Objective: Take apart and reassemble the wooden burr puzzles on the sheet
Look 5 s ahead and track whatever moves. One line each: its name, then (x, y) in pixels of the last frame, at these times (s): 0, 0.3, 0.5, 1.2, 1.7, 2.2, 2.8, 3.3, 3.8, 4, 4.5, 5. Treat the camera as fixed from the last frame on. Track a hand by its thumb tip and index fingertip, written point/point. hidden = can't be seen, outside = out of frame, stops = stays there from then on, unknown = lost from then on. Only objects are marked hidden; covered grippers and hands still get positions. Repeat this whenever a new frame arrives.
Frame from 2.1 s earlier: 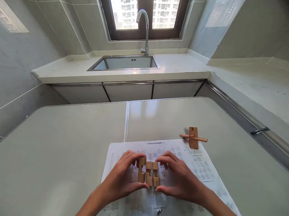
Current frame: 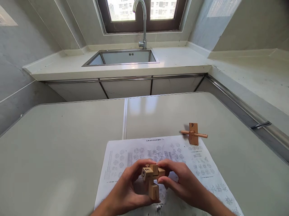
notched wooden block marked 1: (154, 185) (153, 184) (153, 184) (153, 184) (141, 163) (140, 162) (143, 169) (152, 205) outside outside (155, 215) (152, 179)
notched wooden block marked 2: (148, 172) (148, 172) (148, 172) (148, 172) (148, 172) (148, 172) (157, 177) (166, 212) outside outside (165, 211) (158, 174)
notched wooden block marked 3: (153, 173) (152, 173) (152, 173) (151, 174) (140, 154) (139, 153) (142, 159) (156, 189) (157, 198) (158, 200) (157, 194) (149, 168)
left hand: (157, 202)/(156, 166) (154, 198)/(157, 167) (153, 198)/(157, 167) (154, 199)/(156, 167) (148, 174)/(142, 150) (147, 172)/(140, 149) (149, 183)/(143, 154) outside/(161, 187) outside/(167, 202) outside/(169, 205) outside/(168, 196) (158, 198)/(155, 162)
right hand: (156, 179)/(155, 174) (157, 177)/(154, 178) (157, 178)/(154, 176) (157, 179)/(151, 176) (154, 179)/(154, 163) (154, 182)/(152, 175) (166, 187)/(161, 162) outside/(163, 179) outside/(165, 184) outside/(165, 186) outside/(161, 178) (160, 175)/(157, 169)

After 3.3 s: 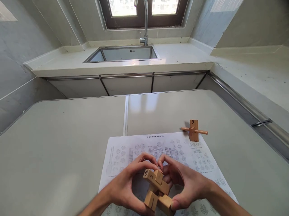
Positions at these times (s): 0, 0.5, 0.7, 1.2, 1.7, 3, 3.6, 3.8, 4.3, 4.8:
notched wooden block marked 1: (152, 196) (153, 208) (153, 209) (155, 205) (153, 172) (171, 138) (180, 133) stops
notched wooden block marked 2: (165, 203) (165, 207) (165, 209) (164, 202) (158, 168) (171, 140) (180, 134) stops
notched wooden block marked 3: (156, 181) (157, 190) (158, 192) (157, 186) (149, 162) (171, 137) (179, 133) stops
left hand: outside/(161, 179) outside/(167, 194) outside/(168, 196) outside/(168, 188) (158, 190)/(155, 156) (155, 174)/(150, 144) (154, 173)/(156, 158) (154, 172)/(157, 161) (154, 171)/(157, 164) (154, 171)/(157, 164)
right hand: outside/(163, 173) outside/(165, 177) outside/(165, 179) (173, 215)/(161, 172) (160, 169)/(157, 163) (173, 141)/(168, 150) (171, 144)/(173, 152) (168, 145)/(172, 154) (171, 141)/(172, 149) (182, 133)/(178, 140)

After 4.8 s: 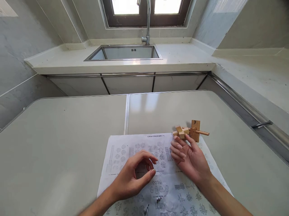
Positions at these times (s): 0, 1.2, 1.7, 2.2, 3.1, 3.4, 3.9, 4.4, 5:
slotted wooden plate marked 1: (193, 131) (193, 131) (193, 131) (193, 131) (193, 131) (193, 131) (193, 133) (193, 133) (199, 132)
right hand: (183, 133)/(179, 139) (182, 135)/(180, 140) (179, 138)/(180, 140) (179, 140)/(179, 141) (186, 139)/(200, 163) (201, 131)/(204, 157) (214, 126)/(206, 135) (205, 127)/(202, 132) (215, 128)/(211, 138)

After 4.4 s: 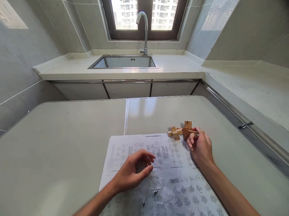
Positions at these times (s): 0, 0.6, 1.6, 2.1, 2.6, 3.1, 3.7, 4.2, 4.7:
slotted wooden plate marked 3: (187, 129) (191, 128) (157, 156) (151, 167) (148, 171) (146, 162) (148, 164) (149, 169) (147, 167)
slotted wooden plate marked 2: (190, 131) (192, 129) (154, 159) (155, 161) (151, 165) (145, 157) (147, 156) (145, 159) (146, 159)
slotted wooden plate marked 1: (186, 132) (190, 130) (156, 161) (152, 157) (148, 159) (144, 151) (147, 152) (148, 156) (155, 158)
left hand: (152, 166)/(155, 161) (153, 167)/(154, 161) (147, 158)/(143, 165) (146, 159)/(145, 165) (138, 204)/(152, 147) (149, 177)/(142, 143) (151, 179)/(144, 144) (151, 185)/(144, 145) (149, 184)/(143, 146)
right hand: (196, 126)/(194, 131) (203, 126)/(201, 135) (162, 159)/(166, 148) (154, 172)/(154, 177) (151, 170)/(153, 180) (156, 157)/(153, 156) (157, 155)/(155, 155) (153, 170)/(151, 151) (156, 165)/(152, 148)

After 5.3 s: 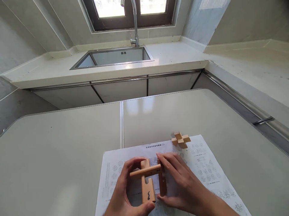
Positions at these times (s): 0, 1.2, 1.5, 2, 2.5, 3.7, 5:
slotted wooden plate marked 3: (147, 183) (153, 190) (154, 192) (155, 197) (159, 201) (151, 194) (147, 187)
slotted wooden plate marked 2: (145, 172) (151, 178) (151, 179) (153, 176) (159, 173) (170, 174) (166, 181)
slotted wooden plate marked 1: (162, 179) (160, 180) (160, 180) (160, 180) (160, 180) (160, 180) (156, 180)
left hand: (154, 204)/(141, 161) outside/(147, 166) outside/(146, 166) outside/(150, 171) outside/(156, 174) (152, 191)/(155, 194) (156, 190)/(153, 164)
right hand: (162, 189)/(156, 156) (168, 175)/(163, 177) (169, 176)/(165, 180) (169, 173)/(165, 176) (171, 171)/(167, 173) (174, 161)/(170, 164) (167, 170)/(159, 167)

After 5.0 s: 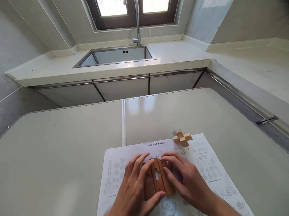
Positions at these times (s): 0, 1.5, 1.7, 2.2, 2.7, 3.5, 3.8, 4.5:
slotted wooden plate marked 3: (149, 184) (121, 171) (107, 166) (113, 169) stops
slotted wooden plate marked 2: (168, 178) (123, 151) stops
slotted wooden plate marked 1: (158, 176) (122, 161) (121, 161) (117, 160) stops
left hand: (157, 186)/(155, 161) (130, 156)/(123, 144) (136, 164)/(134, 147) (152, 189)/(164, 173) (153, 188)/(164, 174) stops
right hand: (168, 167)/(161, 163) (167, 172)/(161, 166) (167, 173)/(160, 166) (166, 171)/(159, 171) stops

